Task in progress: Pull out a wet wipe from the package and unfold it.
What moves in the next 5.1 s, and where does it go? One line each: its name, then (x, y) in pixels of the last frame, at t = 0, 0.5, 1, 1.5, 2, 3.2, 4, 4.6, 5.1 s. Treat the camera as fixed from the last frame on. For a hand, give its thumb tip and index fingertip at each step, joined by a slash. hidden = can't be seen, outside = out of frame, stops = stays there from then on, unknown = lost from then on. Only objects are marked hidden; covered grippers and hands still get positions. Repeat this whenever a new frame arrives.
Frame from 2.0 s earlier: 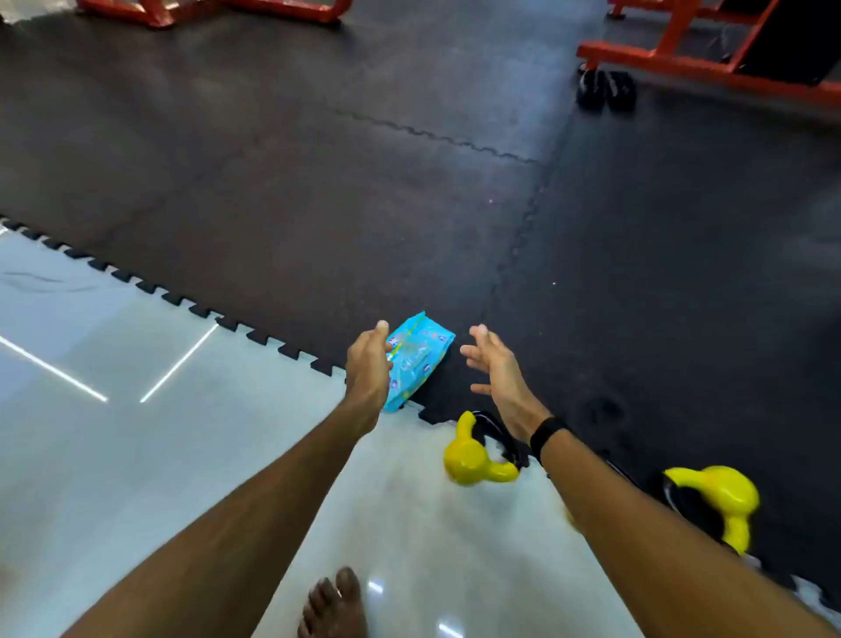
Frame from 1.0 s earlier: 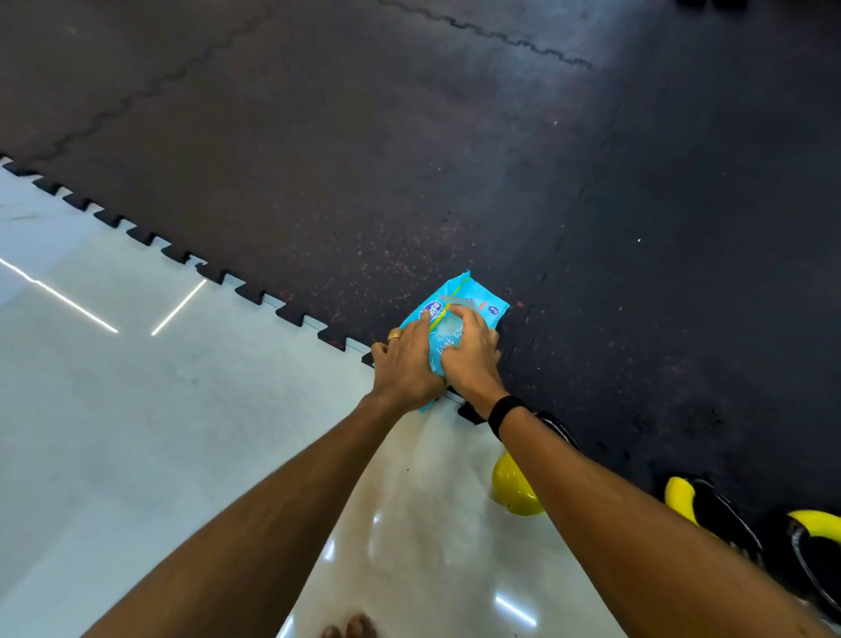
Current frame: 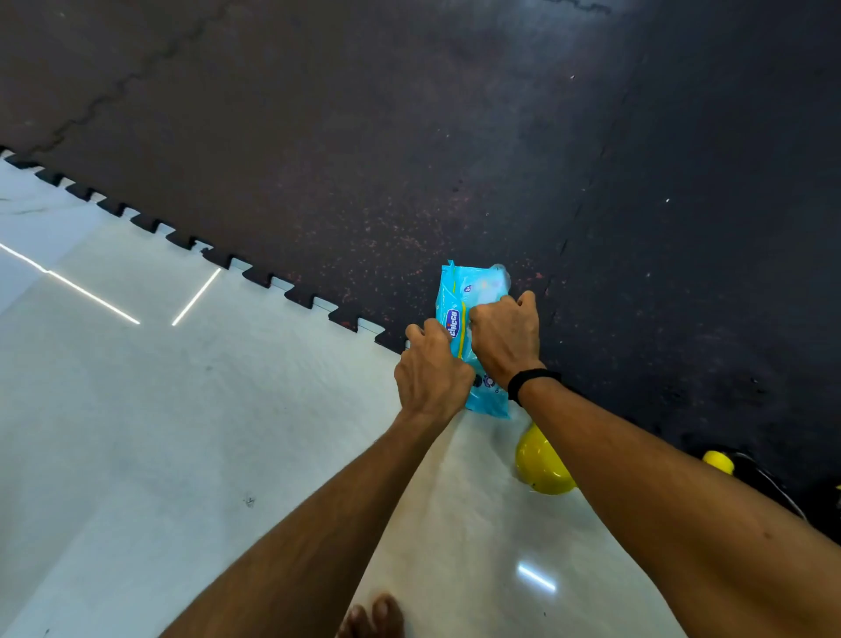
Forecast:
blue wet wipe package: (472, 337) (483, 342) (537, 414) stops
white wet wipe: hidden (488, 320) (635, 250) hidden hidden hidden hidden hidden hidden
left hand: (472, 350)/(439, 326) (497, 365)/(468, 321) (653, 264)/(601, 249) unknown
right hand: (463, 317)/(480, 321) (499, 314)/(504, 327) (701, 195)/(704, 228) unknown

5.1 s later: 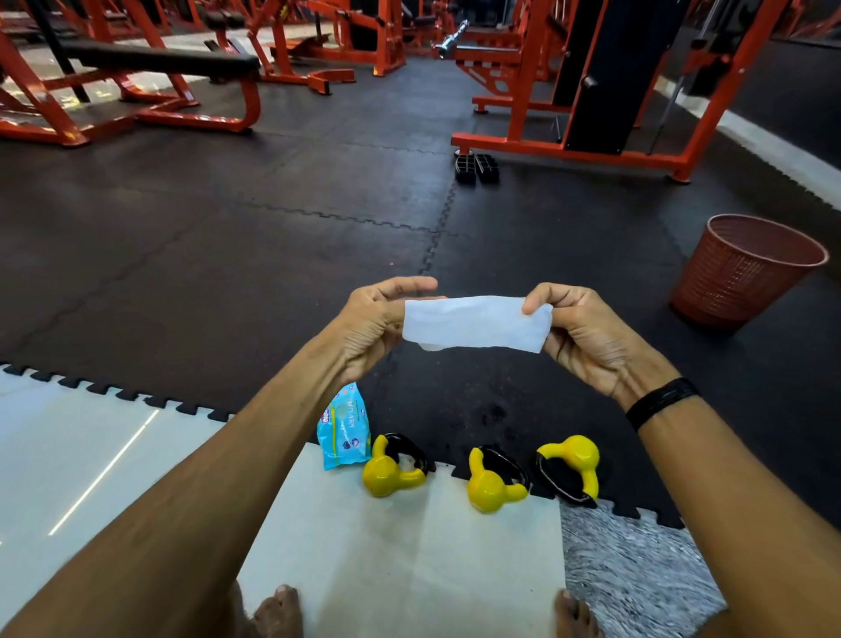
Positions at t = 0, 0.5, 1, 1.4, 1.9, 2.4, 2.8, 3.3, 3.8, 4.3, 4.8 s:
white wet wipe: (476, 324) (480, 316) (468, 327) (467, 334) (465, 339) (469, 345) (481, 354) (494, 353) (492, 355) (502, 358) (464, 420)
left hand: (423, 316)/(437, 294) (424, 324)/(435, 304) (414, 305)/(429, 302) (419, 291)/(429, 307) (426, 306)/(419, 307) (443, 309)/(433, 316) (475, 321)/(465, 326) (475, 330)/(487, 332) (472, 332)/(468, 336) (484, 322)/(480, 341) (436, 471)/(425, 466)
right hand: (526, 325)/(523, 318) (529, 322)/(535, 317) (510, 305)/(503, 317) (499, 339)/(498, 327) (495, 339)/(495, 333) (487, 330)/(497, 338) (469, 326)/(489, 343) (490, 303)/(478, 339) (496, 351)/(489, 342) (499, 360)/(498, 351) (468, 415)/(459, 412)

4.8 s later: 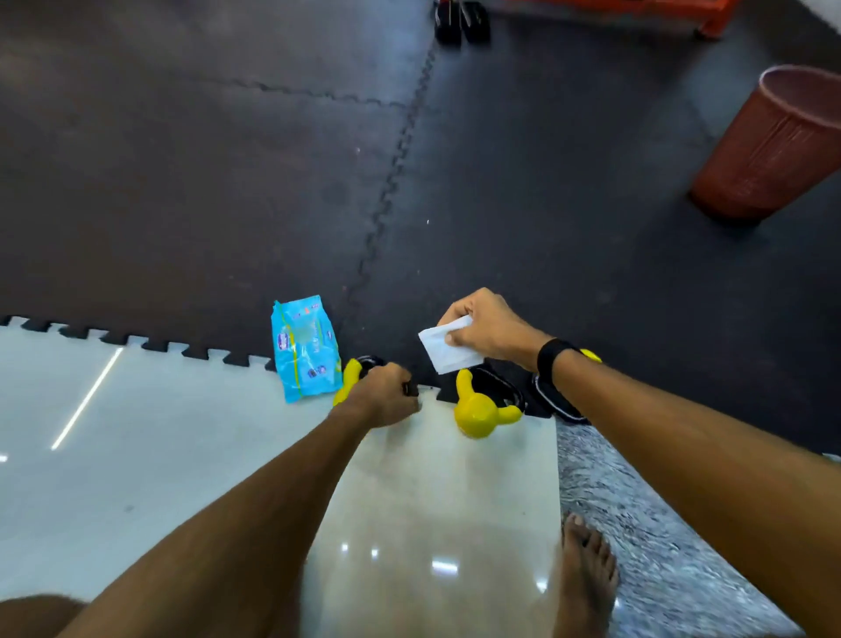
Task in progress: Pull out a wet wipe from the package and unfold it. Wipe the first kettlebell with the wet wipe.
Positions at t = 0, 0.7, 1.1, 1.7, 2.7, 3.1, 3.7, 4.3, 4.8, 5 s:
white wet wipe: (451, 346) (435, 383) (428, 383) (427, 396) (412, 448) (396, 440) (439, 484) (438, 468) (436, 506) (437, 506)
yellow kettlebell with black handle: (363, 387) (355, 406) (375, 439) (386, 475) (404, 479) stops
left hand: (417, 403)/(404, 397) (391, 418)/(379, 379) (378, 432)/(392, 424) (379, 463)/(399, 464) (378, 450)/(381, 459) (387, 448)/(385, 460) (388, 451)/(387, 460) (384, 452)/(383, 458) stops
right hand: (456, 339)/(444, 337) (445, 376)/(433, 376) (436, 378)/(427, 377) (432, 393)/(425, 391) (412, 446)/(413, 442) (408, 438)/(406, 436) (436, 498)/(438, 496) (437, 474)/(443, 479) (440, 493)/(443, 501) (436, 500)/(439, 510)

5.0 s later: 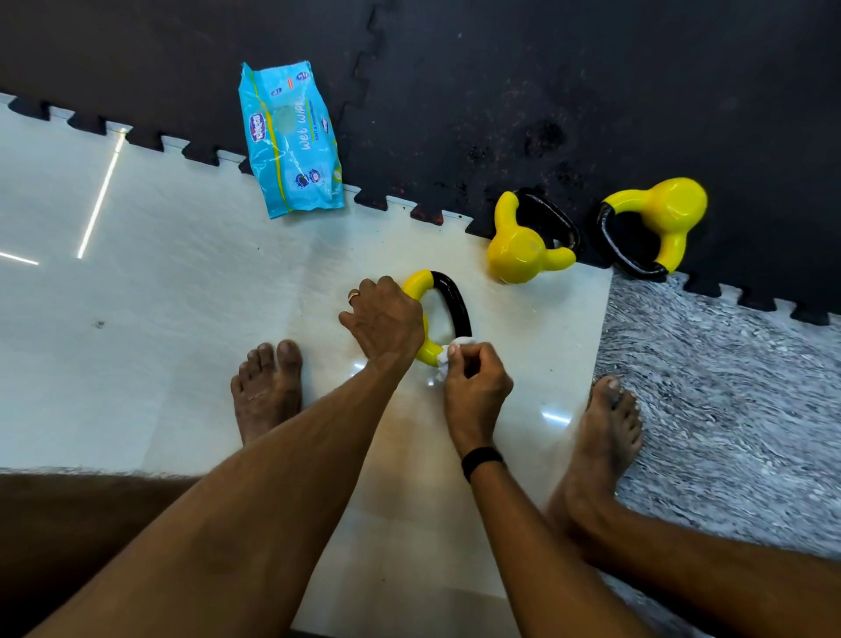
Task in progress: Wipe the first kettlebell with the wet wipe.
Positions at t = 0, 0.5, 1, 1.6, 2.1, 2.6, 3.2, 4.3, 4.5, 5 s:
white wet wipe: (453, 355) (457, 336) (458, 337) (438, 272) (452, 284) (452, 375) (460, 351) (473, 279) (463, 267) (400, 270)
yellow kettlebell with black handle: (417, 318) (416, 316) (416, 316) (417, 316) (418, 321) (417, 322) (417, 321) (427, 306) (435, 300) (405, 303)
left hand: (390, 288)/(390, 293) (388, 289)/(388, 292) (392, 289)/(391, 293) (394, 286)/(391, 290) (399, 290)/(397, 297) (399, 287)/(398, 294) (402, 283)/(399, 284) (430, 273)/(411, 267) (435, 264)/(423, 257) (410, 281)/(406, 268)
right hand: (454, 348)/(456, 360) (458, 338)/(462, 346) (459, 342)/(464, 352) (440, 277)/(439, 274) (452, 286)/(450, 277) (460, 362)/(457, 379) (463, 342)/(466, 348) (460, 271)/(462, 258) (446, 262)/(452, 246) (404, 282)/(414, 259)

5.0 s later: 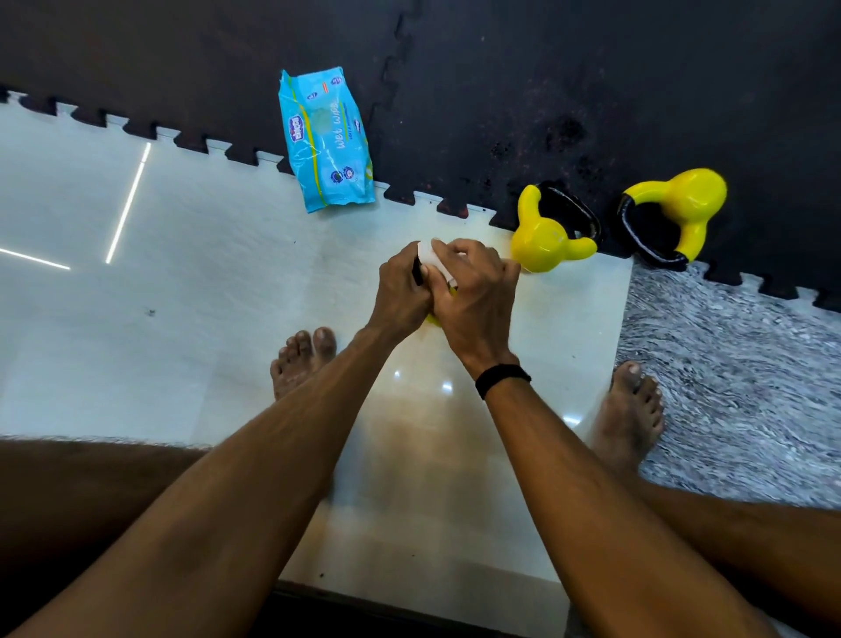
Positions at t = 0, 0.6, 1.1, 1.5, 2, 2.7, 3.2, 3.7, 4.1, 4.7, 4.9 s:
white wet wipe: (432, 258) (420, 249) (459, 285) (474, 300) (474, 314) (444, 308) (458, 310) (440, 344) (410, 325) (425, 349) (468, 354)
yellow kettlebell with black handle: (435, 291) (434, 287) (434, 285) (438, 287) (441, 287) (436, 289) (471, 275) (458, 301) stops
left hand: (440, 270)/(436, 258) (428, 260)/(421, 259) (424, 279)/(424, 247) (421, 283)/(428, 245) (418, 283)/(430, 232) (445, 251)/(418, 247) (446, 273)/(441, 245) (433, 281)/(425, 288) (421, 290)/(416, 287) (419, 303)/(422, 291) (422, 307)/(422, 295)
right hand: (436, 269)/(446, 248) (420, 255)/(431, 241) (463, 306)/(479, 280) (470, 321)/(488, 298) (476, 327)/(483, 307) (437, 311)/(444, 290) (461, 325)/(464, 307) (447, 354)/(442, 344) (409, 332)/(415, 330) (438, 341)/(435, 346) (490, 349)/(485, 355)

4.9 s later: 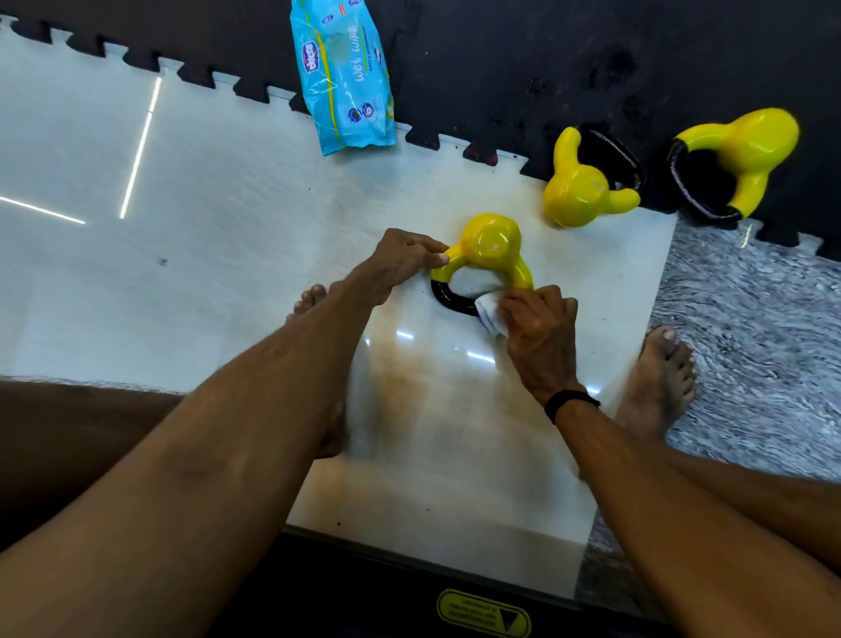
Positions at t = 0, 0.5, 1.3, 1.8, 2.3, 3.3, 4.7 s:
white wet wipe: (491, 313) (448, 304) (465, 308) (483, 312) (454, 309) (529, 278) (533, 243)
left hand: (444, 262)/(445, 249) (444, 263)/(447, 249) (447, 269)/(446, 256) (449, 269)/(449, 256) (448, 270)/(449, 258) (475, 274)/(471, 257) (517, 239)/(495, 210)
right hand: (516, 308)/(510, 315) (467, 308)/(462, 302) (483, 308)/(476, 304) (502, 323)/(497, 304) (475, 314)/(467, 303) (540, 296)/(534, 269) (544, 240)/(541, 227)

